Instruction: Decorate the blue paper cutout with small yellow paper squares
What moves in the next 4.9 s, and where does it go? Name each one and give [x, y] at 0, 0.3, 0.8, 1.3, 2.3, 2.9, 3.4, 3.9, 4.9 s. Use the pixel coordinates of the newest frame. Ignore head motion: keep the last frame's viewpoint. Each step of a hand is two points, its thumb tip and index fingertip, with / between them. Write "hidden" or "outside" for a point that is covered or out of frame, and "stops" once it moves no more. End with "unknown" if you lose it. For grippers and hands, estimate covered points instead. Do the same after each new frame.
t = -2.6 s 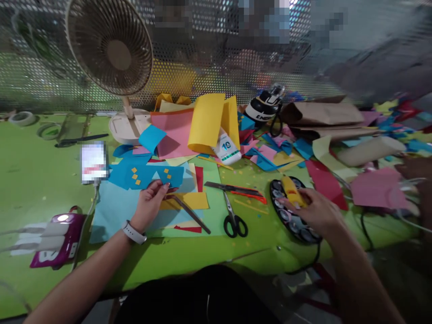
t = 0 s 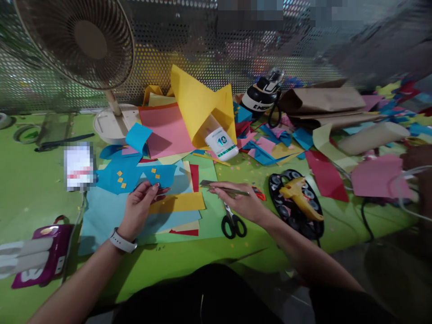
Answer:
blue paper cutout with yellow squares: [140, 176] [140, 175] [140, 175] [141, 175] [144, 179] [148, 180] stops
metal tweezers: [227, 189] [228, 189] [225, 196] [224, 200] [199, 225] [187, 222] [189, 223] [189, 222] [200, 214]
left hand: [160, 186]/[157, 187] [160, 187]/[157, 187] [160, 186]/[157, 188] [161, 186]/[156, 187] [163, 190]/[160, 193] [166, 192]/[165, 194] [166, 193]/[164, 199] [167, 194]/[165, 199] [167, 195]/[161, 198]
right hand: [215, 191]/[209, 188] [218, 190]/[212, 187] [217, 196]/[207, 192] [217, 199]/[205, 194] [197, 219]/[180, 210] [188, 219]/[177, 216] [189, 225]/[178, 220] [188, 223]/[180, 219] [194, 214]/[184, 211]

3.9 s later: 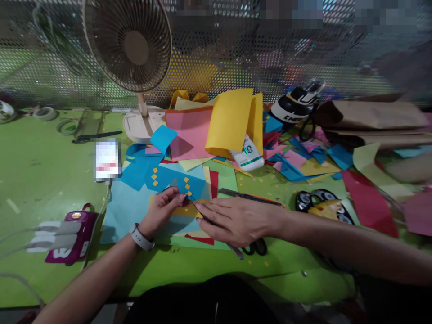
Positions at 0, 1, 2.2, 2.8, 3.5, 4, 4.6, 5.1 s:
metal tweezers: [216, 228] [230, 221] [224, 189] [227, 188] [227, 188] [225, 190] stops
right hand: [210, 228]/[201, 222] [217, 220]/[207, 216] [217, 188]/[217, 186] [218, 186]/[218, 184] [218, 186]/[219, 184] [216, 188]/[217, 187] stops

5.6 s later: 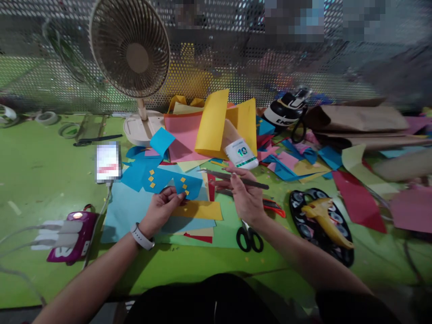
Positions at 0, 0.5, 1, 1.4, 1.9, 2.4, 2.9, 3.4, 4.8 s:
blue paper cutout with yellow squares: [170, 180] [172, 181] [169, 184] [169, 186] [163, 189] [176, 185] [184, 176] [184, 171] [185, 177]
metal tweezers: [235, 178] [217, 178] [207, 181] [208, 183] [200, 190] [210, 178] [220, 166] [223, 162] [220, 166]
small yellow paper square: [186, 193] [188, 196] [186, 197] [187, 197] [189, 198] [190, 198] [202, 184] [204, 181] [202, 185]
left hand: [185, 195]/[182, 196] [187, 200]/[186, 197] [187, 198]/[185, 201] [184, 197]/[181, 189] [178, 192]/[174, 189] [156, 177]/[157, 177] [162, 174]/[157, 177] [149, 162]/[134, 151] [157, 155]/[164, 164]
right hand: [232, 177]/[225, 172] [206, 184]/[198, 174] [193, 188]/[192, 179] [193, 189]/[193, 178] [188, 197]/[187, 186] [198, 187]/[194, 176] [209, 173]/[206, 162] [213, 170]/[210, 160] [211, 174]/[206, 163]

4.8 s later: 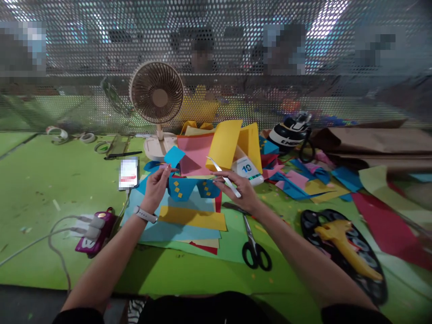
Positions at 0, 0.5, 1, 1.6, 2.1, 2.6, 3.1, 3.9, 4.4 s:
blue paper cutout with yellow squares: [193, 186] [194, 186] [196, 185] [201, 175] [166, 139] [155, 144] [167, 137] [178, 123] [149, 138]
metal tweezers: [225, 178] [229, 173] [230, 174] [242, 172] [206, 141] [176, 132] [199, 121] [203, 120] [199, 127]
small yellow paper square: [209, 193] [212, 193] [213, 192] [217, 182] hidden hidden hidden hidden hidden
left hand: [171, 166]/[176, 174] [178, 172]/[169, 184] [179, 174]/[172, 184] [184, 169]/[180, 174] [152, 139]/[151, 147] [142, 144]/[140, 151] [155, 138]/[154, 144] [164, 129]/[165, 135] [134, 138]/[133, 141]
right hand: [216, 184]/[213, 175] [218, 181]/[216, 170] [216, 179]/[218, 168] [228, 169]/[228, 165] [203, 153]/[197, 148] [180, 143]/[173, 138] [197, 135]/[191, 133] [200, 133]/[194, 132] [198, 139]/[189, 135]

